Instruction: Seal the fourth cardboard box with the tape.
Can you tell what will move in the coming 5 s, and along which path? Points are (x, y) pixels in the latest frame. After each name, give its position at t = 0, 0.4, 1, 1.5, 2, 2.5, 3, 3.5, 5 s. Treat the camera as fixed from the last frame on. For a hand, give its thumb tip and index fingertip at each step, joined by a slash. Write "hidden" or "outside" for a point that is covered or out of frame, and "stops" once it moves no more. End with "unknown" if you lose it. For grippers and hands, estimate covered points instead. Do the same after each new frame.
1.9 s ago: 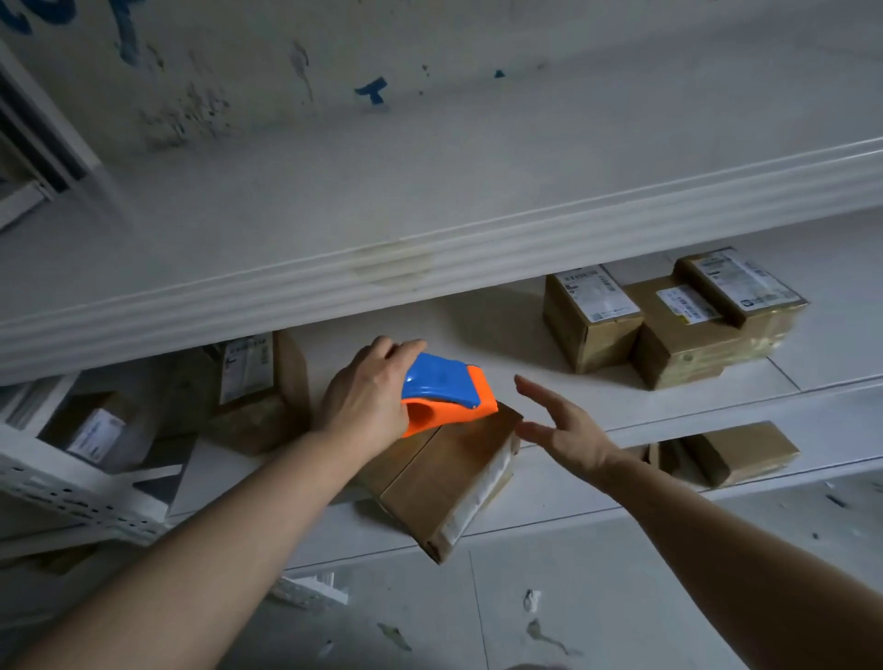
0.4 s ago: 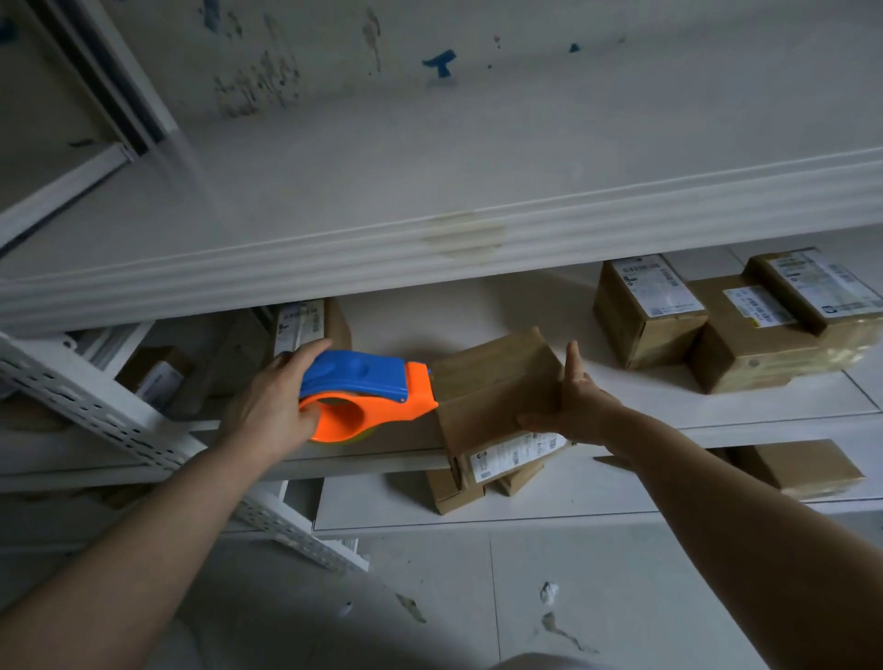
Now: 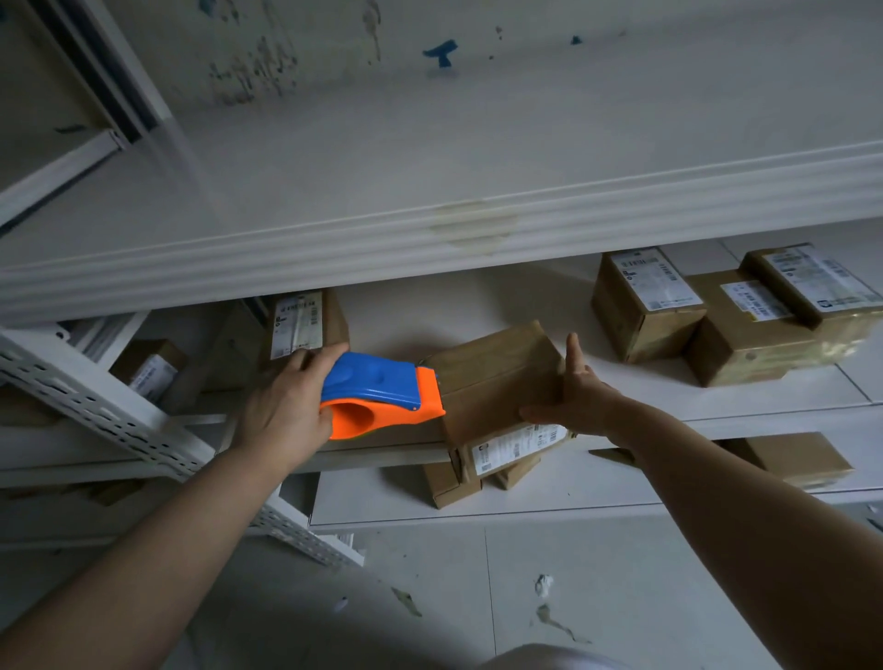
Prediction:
blue and orange tape dispenser: (375, 394) (382, 393) (352, 409) (369, 405) (406, 395) (389, 368) (415, 382) (408, 390) (408, 390)
taped cardboard box with white label: (502, 398) (497, 397) (499, 394) (530, 385) (535, 385) (553, 382) (546, 383) (537, 386) (562, 360)
left hand: (320, 406)/(341, 340) (324, 399)/(346, 336) (293, 429)/(305, 358) (317, 420)/(341, 347) (363, 382)/(404, 343) (359, 379)/(367, 318) (401, 423)/(444, 386) (487, 370)/(458, 346) (503, 313)/(489, 348)
right hand: (524, 417)/(572, 330) (501, 406)/(505, 353) (446, 446)/(453, 368) (471, 427)/(459, 360) (469, 415)/(459, 361) (487, 431)/(486, 348) (492, 429)/(491, 351) (556, 378)/(604, 328) (596, 318)/(623, 308)

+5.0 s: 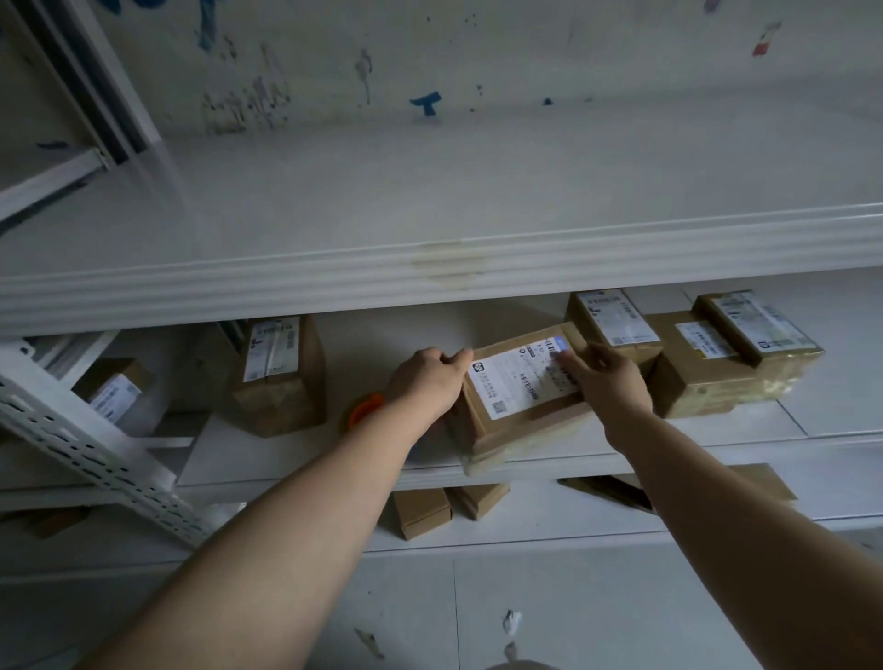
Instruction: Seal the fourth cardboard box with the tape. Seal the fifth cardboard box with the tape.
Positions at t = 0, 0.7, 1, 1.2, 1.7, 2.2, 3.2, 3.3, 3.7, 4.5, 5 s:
blue and orange tape dispenser: (367, 410) (367, 410) (367, 410) (367, 410) (395, 414) (349, 411) (252, 402) stops
taped cardboard box with white label: (527, 390) (513, 371) (524, 359) (528, 359) (529, 350) stops
labeled cardboard box with small hole: (279, 372) (279, 372) (279, 372) (279, 372) (279, 372) (276, 363) (301, 426) (303, 427) (328, 414) (326, 408) (328, 406)
left hand: (473, 343)/(458, 376) (474, 366)/(484, 394) (492, 346)/(500, 369) (496, 342)/(494, 361) (392, 387)/(398, 390) (293, 374)/(268, 358) (246, 453)/(273, 384) (246, 456)/(273, 389) (284, 455)/(285, 384) (308, 471)/(304, 425) (300, 389)/(307, 398)
right hand: (558, 351)/(583, 342) (522, 380)/(523, 348) (542, 353)/(537, 325) (549, 347)/(541, 323) (438, 388)/(409, 383) (364, 440)/(349, 424) (348, 449)/(358, 426) (352, 448)/(359, 430) (350, 402)/(397, 365) (319, 388)/(354, 335) (350, 380)/(363, 346)

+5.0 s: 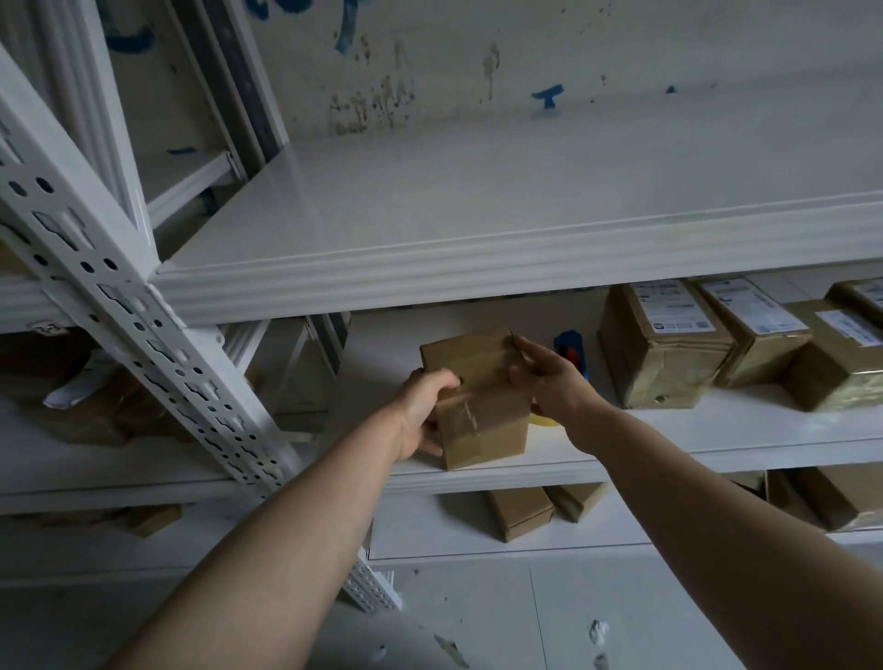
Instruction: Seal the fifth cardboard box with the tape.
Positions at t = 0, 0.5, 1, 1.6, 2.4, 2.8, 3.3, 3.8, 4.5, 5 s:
blue and orange tape dispenser: (568, 359) (568, 359) (568, 359) (568, 359) (609, 358) (634, 366) (734, 486) (506, 608) (340, 491) (328, 441)
labeled cardboard box with small hole: (477, 398) (476, 397) (475, 398) (450, 387) (457, 373) (457, 373) (457, 373) (457, 373) (446, 371) (488, 373)
left hand: (461, 379)/(461, 390) (453, 375)/(451, 374) (432, 372)/(432, 375) (433, 367)/(411, 371) (599, 404)/(565, 379) (583, 403)/(556, 368) (621, 479)/(555, 428) (463, 503)/(415, 461) (357, 452)/(321, 442) (374, 427)/(342, 410)
right hand: (510, 370)/(512, 337) (508, 364)/(516, 357) (514, 346)/(518, 346) (501, 353)/(498, 354) (661, 403)/(646, 409) (668, 413)/(653, 418) (641, 429)/(622, 455) (563, 463)/(549, 453) (397, 391)/(456, 335) (455, 376)/(516, 316)

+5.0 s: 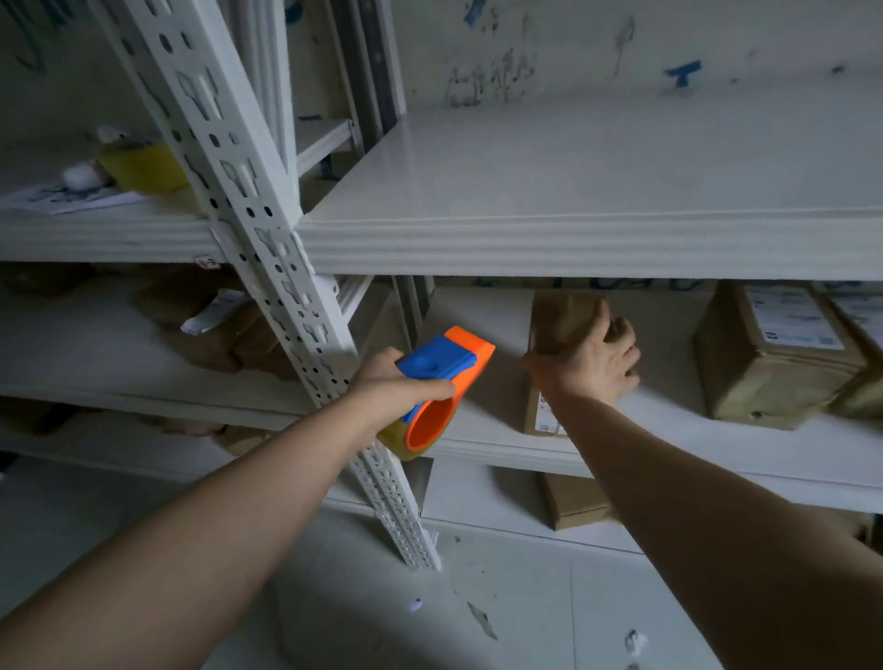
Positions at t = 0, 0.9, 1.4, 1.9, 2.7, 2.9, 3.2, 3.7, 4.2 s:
blue and orange tape dispenser: (433, 388) (500, 442) (556, 485) (590, 486) (515, 372) (518, 353) (526, 346) (530, 343) (535, 357)
labeled cardboard box with small hole: (566, 359) (608, 371) stops
left hand: (455, 391)/(425, 372) (494, 435)/(495, 375) (514, 466)/(512, 398) (523, 502)/(537, 373) (450, 389)/(481, 325) (450, 376)/(480, 315) (461, 371)/(487, 311) (467, 368)/(493, 311) (477, 389)/(502, 330)
right hand: (534, 356)/(605, 305) (609, 356)/(567, 407) (604, 390)/(596, 416) (621, 410)/(620, 429) (683, 330)/(676, 337) (674, 324)/(669, 333) (674, 326)/(676, 337) (672, 330)/(673, 342) (649, 352)/(651, 357)

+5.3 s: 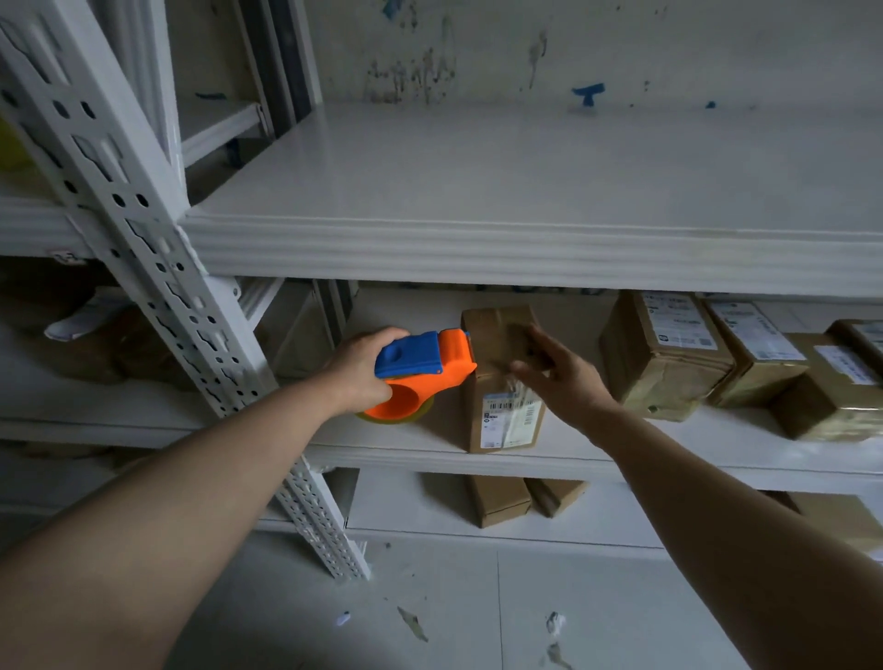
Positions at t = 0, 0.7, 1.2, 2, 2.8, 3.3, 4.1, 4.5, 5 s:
blue and orange tape dispenser: (418, 372) (412, 373) (430, 379) (466, 368) (377, 368) (380, 388) (404, 413) (405, 378) (487, 370)
labeled cardboard box with small hole: (505, 378) (493, 379) (512, 389) (514, 402) (513, 403) (509, 406) (522, 402) (495, 386) (532, 411)
left hand: (383, 393)/(412, 341) (379, 395)/(409, 341) (394, 401)/(421, 353) (432, 383)/(457, 331) (334, 367)/(376, 322) (337, 384)/(377, 343) (358, 409)/(394, 364) (354, 384)/(386, 339) (430, 371)/(466, 313)
right hand: (510, 365)/(530, 323) (486, 409)/(505, 309) (485, 408)/(477, 301) (545, 447)/(570, 349) (524, 443)/(532, 339) (520, 446)/(523, 345) (472, 450)/(461, 348) (485, 427)/(504, 310) (516, 434)/(541, 310)

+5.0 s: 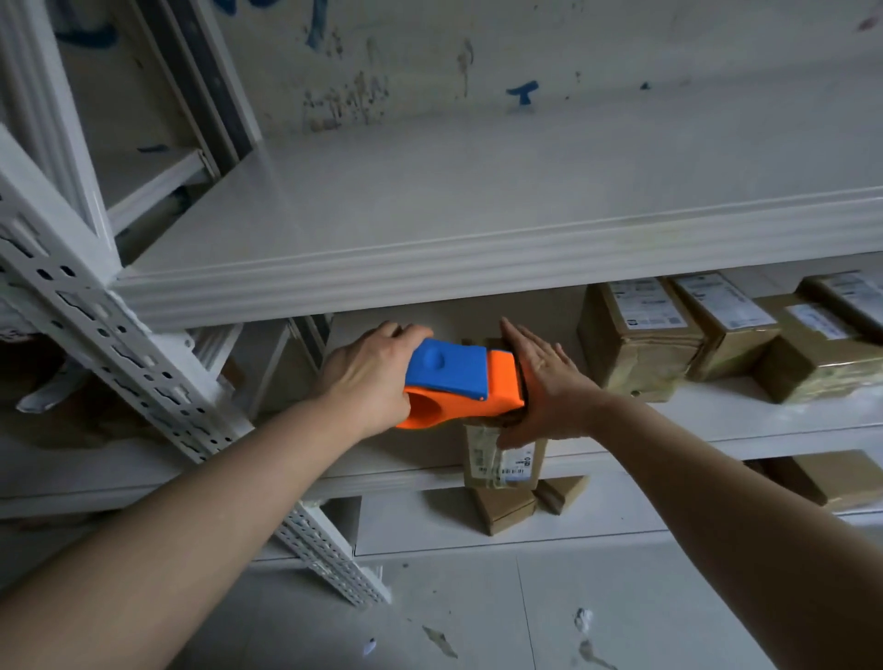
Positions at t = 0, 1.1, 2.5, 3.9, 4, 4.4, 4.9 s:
blue and orange tape dispenser: (455, 383) (405, 403) (346, 403) (415, 386) (441, 381) (459, 368) (402, 400)
labeled cardboard box with small hole: (504, 419) (508, 422) (485, 430) (481, 425) (494, 427) (511, 427) (519, 416)
left hand: (398, 392)/(427, 328) (356, 415)/(373, 370) (302, 406)/(322, 361) (359, 394)/(376, 335) (383, 384)/(402, 324) (397, 367)/(413, 303) (356, 405)/(369, 357)
right hand: (493, 444)/(503, 314) (476, 454)/(464, 329) (518, 468)/(520, 361) (475, 465)/(501, 331) (489, 470)/(518, 339) (511, 438)/(518, 320) (529, 446)/(524, 327)

